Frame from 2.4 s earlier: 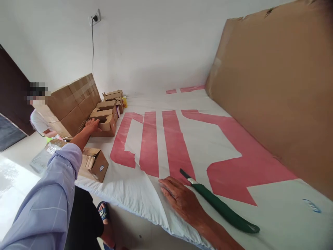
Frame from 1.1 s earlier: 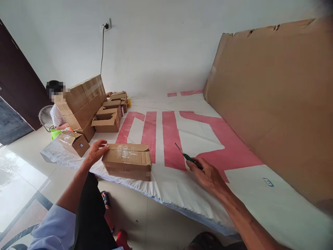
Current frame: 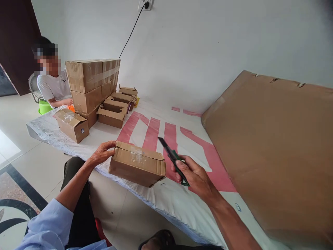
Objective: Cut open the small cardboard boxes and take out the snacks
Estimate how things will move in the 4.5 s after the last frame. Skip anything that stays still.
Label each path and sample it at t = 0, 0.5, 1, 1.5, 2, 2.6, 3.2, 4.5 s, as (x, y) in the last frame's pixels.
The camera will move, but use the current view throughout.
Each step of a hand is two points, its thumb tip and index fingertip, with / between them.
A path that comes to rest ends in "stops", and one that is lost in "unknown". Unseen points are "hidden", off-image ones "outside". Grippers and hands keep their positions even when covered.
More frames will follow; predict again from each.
green utility knife: (175, 161) (142, 148) (139, 145) (173, 154) (195, 184) (211, 200) stops
small cardboard box: (137, 165) (137, 165) (138, 166) (137, 161) (137, 157) (135, 158) (134, 157) (137, 163)
left hand: (121, 151)/(121, 149) (120, 152)/(124, 148) (119, 152)/(124, 147) (116, 151)/(121, 141) (120, 159)/(123, 134) (120, 160)/(123, 135) (121, 158)/(125, 134) (121, 167)/(126, 140)
right hand: (174, 160)/(172, 164) (146, 150)/(141, 152) (144, 148)/(142, 151) (176, 155)/(180, 162) (195, 190)/(193, 184) (172, 194)/(171, 198) (168, 224)/(168, 227) (165, 176)/(160, 179)

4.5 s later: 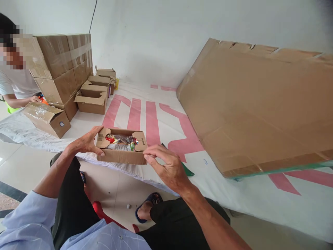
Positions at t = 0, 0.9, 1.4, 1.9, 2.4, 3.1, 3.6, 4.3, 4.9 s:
small cardboard box: (121, 148) (122, 150) (123, 152) (126, 155) (128, 151) (126, 160) stops
clear and red bag of pale snacks: (121, 142) (121, 142) (119, 145) (123, 147) (144, 105) (115, 112) (112, 109) (111, 112) (112, 112)
left hand: (105, 156)/(107, 127) (105, 157)/(108, 130) (105, 160)/(108, 131) (107, 159)/(110, 135) (105, 159)/(109, 130) (95, 127)/(102, 116) (101, 127)/(102, 122) stops
right hand: (145, 155)/(141, 158) (140, 145)/(144, 148) (129, 150)/(129, 144) (127, 135)/(129, 139) (159, 87)/(159, 92) (150, 101)/(149, 88) (128, 115)/(120, 115) (125, 116)/(118, 118) (126, 117)/(118, 118)

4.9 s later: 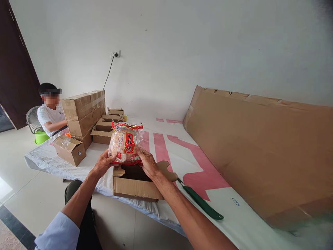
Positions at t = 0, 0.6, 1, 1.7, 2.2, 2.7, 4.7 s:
small cardboard box: (137, 183) (137, 183) (137, 183) (137, 183) (137, 183) (137, 183) (126, 147)
clear and red bag of pale snacks: (125, 144) (125, 144) (125, 144) (126, 144) (144, 144) (154, 146) (103, 138)
left hand: (117, 155)/(117, 152) (117, 155)/(117, 151) (117, 155)/(118, 151) (117, 155)/(119, 152) (128, 159)/(130, 155) (135, 162)/(138, 157) (115, 152)/(118, 152)
right hand: (136, 147)/(130, 148) (136, 147)/(130, 148) (136, 147)/(131, 147) (137, 148)/(132, 148) (154, 156)/(147, 157) (163, 161)/(157, 160) unknown

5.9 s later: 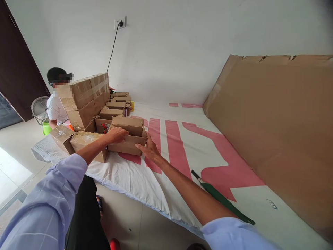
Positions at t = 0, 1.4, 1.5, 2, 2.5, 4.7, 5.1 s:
green utility knife: (221, 199) (221, 199) (221, 199) (221, 199) (221, 199) (200, 176) (202, 180)
small cardboard box: (127, 136) (122, 133) (118, 135) (106, 135) (107, 134) (113, 118) (113, 118)
clear and red bag of pale snacks: (106, 128) hidden hidden (126, 129) hidden hidden hidden
left hand: (122, 140)/(125, 138) (101, 144)/(97, 139) (96, 150)/(94, 145) (101, 145)/(104, 143) (109, 145)/(108, 141) unknown
right hand: (135, 144)/(141, 129) (132, 140)/(136, 129) (130, 142)/(133, 130) (125, 140)/(128, 130) (121, 133)/(119, 133) (197, 176)/(195, 174) (199, 182)/(204, 182)

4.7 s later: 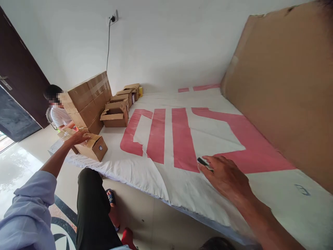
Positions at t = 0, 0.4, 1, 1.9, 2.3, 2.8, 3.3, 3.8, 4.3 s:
green utility knife: (206, 164) (210, 168) (209, 168) (203, 165) (182, 169) (187, 165) (166, 149) (148, 149) (142, 147)
small taped cardboard box: hidden (90, 145) (136, 159) (142, 162) (147, 164) (152, 166) (151, 165) (148, 167) (147, 167)
right hand: (200, 164)/(199, 162) (204, 170)/(211, 170) (211, 173)/(211, 174) (192, 158)/(196, 163) (176, 161)/(173, 162) (182, 158)/(182, 162) (165, 152)/(168, 156) (150, 150)/(152, 153) (146, 148)/(148, 151)

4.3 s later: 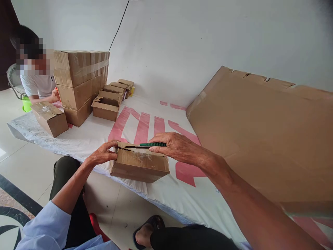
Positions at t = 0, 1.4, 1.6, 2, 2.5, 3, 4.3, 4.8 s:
green utility knife: (149, 145) (171, 150) (192, 151) (177, 170) (191, 186) stops
small taped cardboard box: (138, 163) (135, 157) (137, 154) (137, 157) (135, 155) (138, 161) (141, 165) (143, 170)
red packet of dark snacks: hidden hidden hidden (141, 155) (141, 155) (141, 155) (149, 155) (167, 144)
left hand: (118, 158)/(126, 150) (112, 152)/(120, 142) (116, 153)/(122, 140) (116, 167)/(120, 133) (117, 167)/(121, 134) (118, 166)/(124, 140) (122, 169)/(128, 139) (136, 150)/(138, 124)
right hand: (149, 147)/(147, 150) (171, 152)/(170, 156) (198, 157)/(193, 156) (178, 176)/(178, 171) (152, 154)/(160, 144) (171, 156)/(167, 150) (156, 143)/(155, 149) (168, 126)/(166, 134)

